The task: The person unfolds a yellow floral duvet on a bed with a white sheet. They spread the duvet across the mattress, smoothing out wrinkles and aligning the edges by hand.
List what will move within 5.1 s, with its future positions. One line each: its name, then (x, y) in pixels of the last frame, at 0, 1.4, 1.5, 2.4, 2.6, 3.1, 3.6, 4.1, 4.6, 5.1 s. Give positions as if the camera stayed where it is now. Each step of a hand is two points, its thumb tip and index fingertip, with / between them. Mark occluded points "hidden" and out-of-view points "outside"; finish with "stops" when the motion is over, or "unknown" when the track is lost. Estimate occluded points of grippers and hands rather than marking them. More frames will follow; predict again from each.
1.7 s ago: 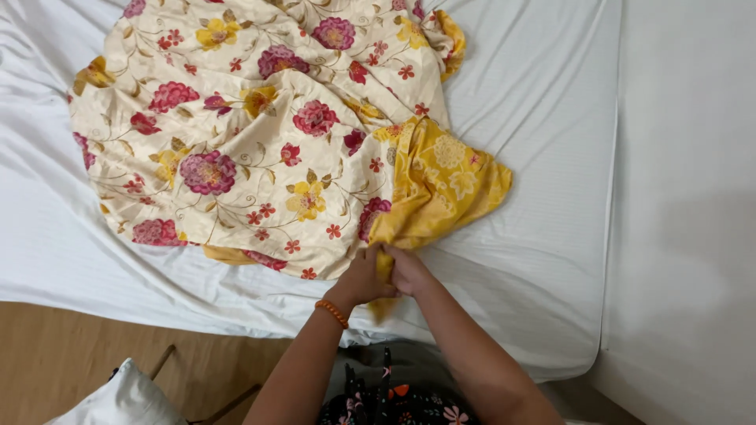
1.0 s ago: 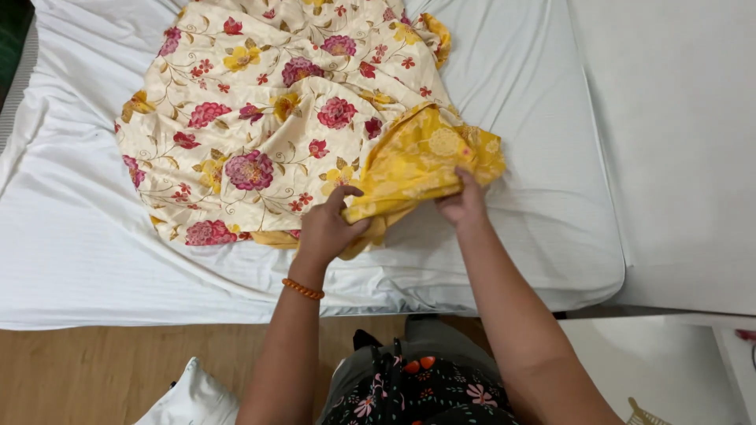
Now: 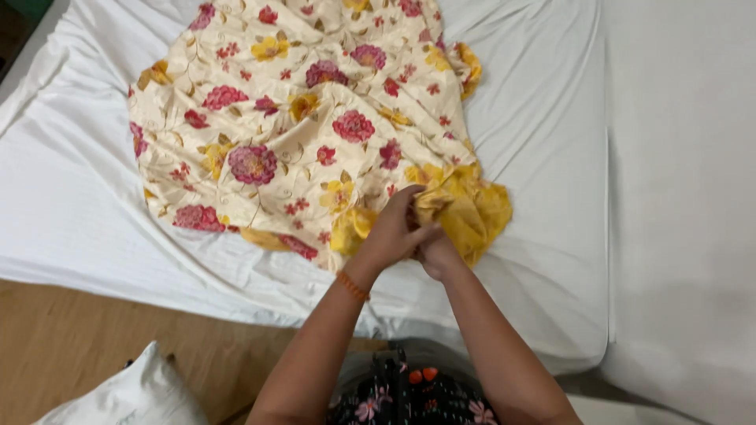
yellow and cream floral duvet: (317, 130) (322, 142) (318, 144) (322, 149) (320, 162) (284, 196) (301, 170) (324, 162) (315, 166) (329, 166)
left hand: (438, 229)/(421, 189) (359, 265)/(361, 260) (370, 259)/(371, 260) (289, 189)/(319, 173) (349, 262)/(351, 268) (350, 314)/(346, 306) (353, 264)/(350, 260) (374, 242)/(372, 239) (387, 261)/(381, 244) (377, 269)/(374, 259)
right hand: (407, 229)/(402, 216) (517, 260)/(507, 250) (520, 248)/(509, 239) (626, 210)/(612, 182) (615, 271)/(597, 240) (471, 297)/(480, 296) (468, 269)/(477, 262) (471, 244)/(478, 241) (392, 280)/(386, 282) (427, 237)/(426, 239)

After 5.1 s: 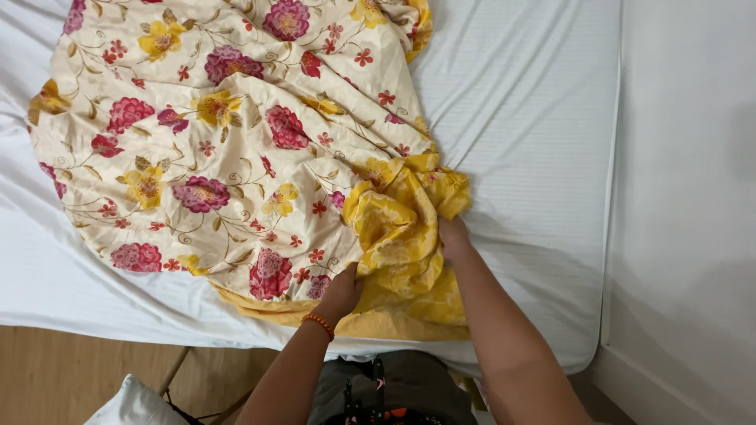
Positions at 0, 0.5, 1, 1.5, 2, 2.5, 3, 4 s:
yellow and cream floral duvet: (260, 142) (334, 137) (323, 140) (320, 149) (312, 186) (313, 186) (332, 172) (313, 183)
left hand: (361, 280)/(358, 264) (532, 279)/(541, 243) (385, 308)/(389, 297) (362, 328)/(366, 317) (373, 349)/(377, 338) (400, 344)/(399, 320) (412, 320)/(407, 299) (374, 334)/(377, 324)
right hand: (435, 210)/(438, 207) outside (553, 285)/(569, 281) (511, 306)/(515, 299) (572, 304)/(586, 298) (595, 269)/(612, 259) (571, 283)/(605, 264) (487, 309)/(515, 283)

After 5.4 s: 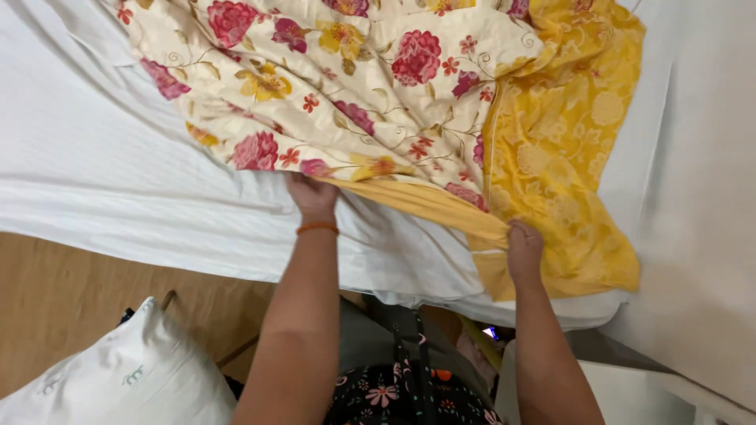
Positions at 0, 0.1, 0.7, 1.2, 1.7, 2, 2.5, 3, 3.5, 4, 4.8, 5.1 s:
yellow and cream floral duvet: (396, 83) (411, 83) (359, 97) (366, 85) (390, 103) (393, 112) (399, 123) (411, 117) (409, 118) (372, 99) (341, 122) (339, 129)
left hand: (287, 162)/(297, 146) (275, 152)/(283, 137) (286, 178)/(285, 172) (190, 109)/(199, 103) (189, 157)/(187, 135) (229, 165)/(225, 139) (191, 143)/(196, 114) (231, 200)/(241, 175) (282, 222)/(300, 188) (240, 151)/(234, 136) (188, 177)/(171, 135) (215, 236)/(240, 203)
right hand: (515, 228)/(507, 222) (532, 233)/(526, 237) (279, 212)/(286, 168) (413, 230)/(405, 206) (395, 265)/(418, 247) (323, 265)/(344, 223) (285, 220)/(283, 205) (316, 250)/(319, 240) (274, 218)/(308, 187) (213, 220)/(225, 200) (188, 230)/(201, 210) (261, 260)/(286, 252)

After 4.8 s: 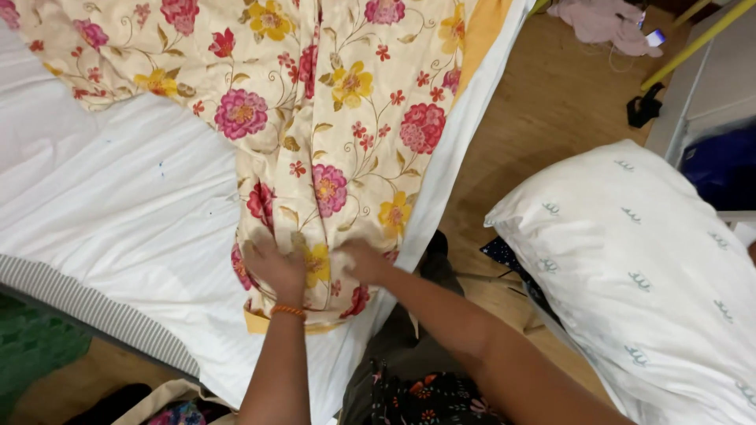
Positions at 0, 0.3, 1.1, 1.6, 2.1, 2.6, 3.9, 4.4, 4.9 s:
yellow and cream floral duvet: (301, 77) (307, 90) (302, 64) (285, 69) (310, 66) (336, 86) (406, 25) (379, 12) (336, 2)
left hand: (298, 241)/(256, 233) (360, 244)/(339, 207) (324, 271)/(317, 270) (381, 237)/(376, 209) (445, 222)/(440, 178) (466, 212)/(464, 174) (511, 102)/(509, 68) (497, 83)/(495, 51) (465, 65)/(464, 35)
right hand: (344, 271)/(331, 252) (398, 231)/(401, 205) (367, 298)/(374, 290) (380, 248)/(381, 232) (441, 224)/(450, 196) (476, 212)/(480, 184) (505, 111)/(510, 79) (500, 77)/(502, 49) (487, 61)/(490, 33)

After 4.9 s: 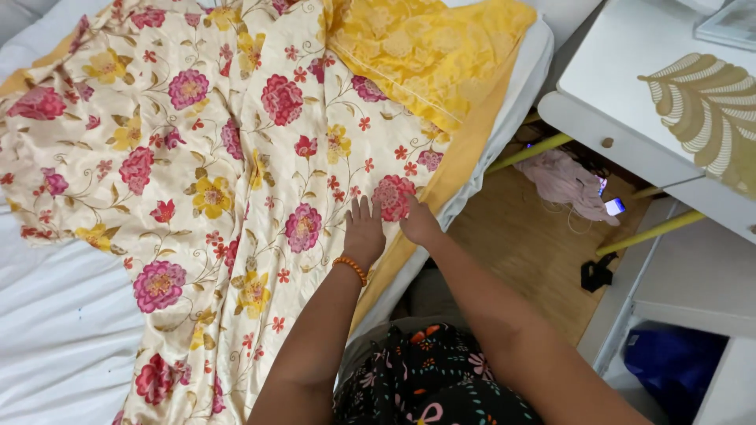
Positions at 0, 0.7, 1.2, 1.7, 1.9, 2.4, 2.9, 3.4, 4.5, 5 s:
yellow and cream floral duvet: (236, 165) (218, 251) (202, 282) (246, 245) (252, 236) (244, 229) (255, 248) (256, 235) (259, 228) (228, 221)
left hand: (375, 227)/(375, 198) (377, 273)/(364, 252) (339, 314)/(333, 310) (377, 282)/(372, 287) (376, 268)/(362, 266) (363, 231)/(352, 223) (424, 230)/(406, 220) (422, 191)/(402, 174) (423, 167)/(412, 154) (364, 171)/(332, 157)
right hand: (402, 221)/(407, 192) (410, 246)/(395, 222) (405, 249)/(388, 230) (409, 219)/(393, 208) (406, 203)/(382, 184) (392, 142)/(383, 148) (430, 154)/(422, 152) (442, 126)/(450, 99) (439, 140)/(430, 130) (370, 102)/(367, 96)

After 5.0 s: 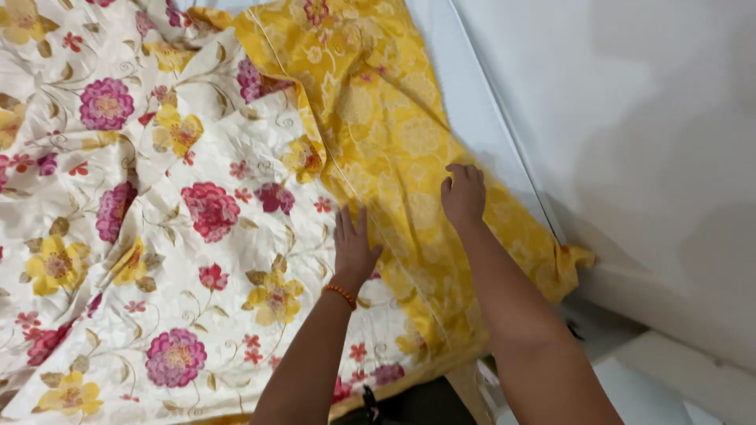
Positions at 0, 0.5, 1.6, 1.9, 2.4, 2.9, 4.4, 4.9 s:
yellow and cream floral duvet: (189, 213) (188, 211) (202, 222) (189, 212) (161, 202) (20, 223) outside outside
left hand: (382, 248)/(360, 206) (381, 241)/(361, 201) (409, 285)/(407, 272) (389, 294)/(395, 282) (384, 323)/(396, 289) (288, 301)/(280, 263) (51, 361)/outside outside
right hand: (448, 178)/(450, 168) (418, 114)/(433, 104) (484, 240)/(496, 213) (489, 250)/(491, 227) (433, 242)/(446, 214) (335, 270)/(351, 231) (93, 348)/(50, 315) (10, 363)/outside

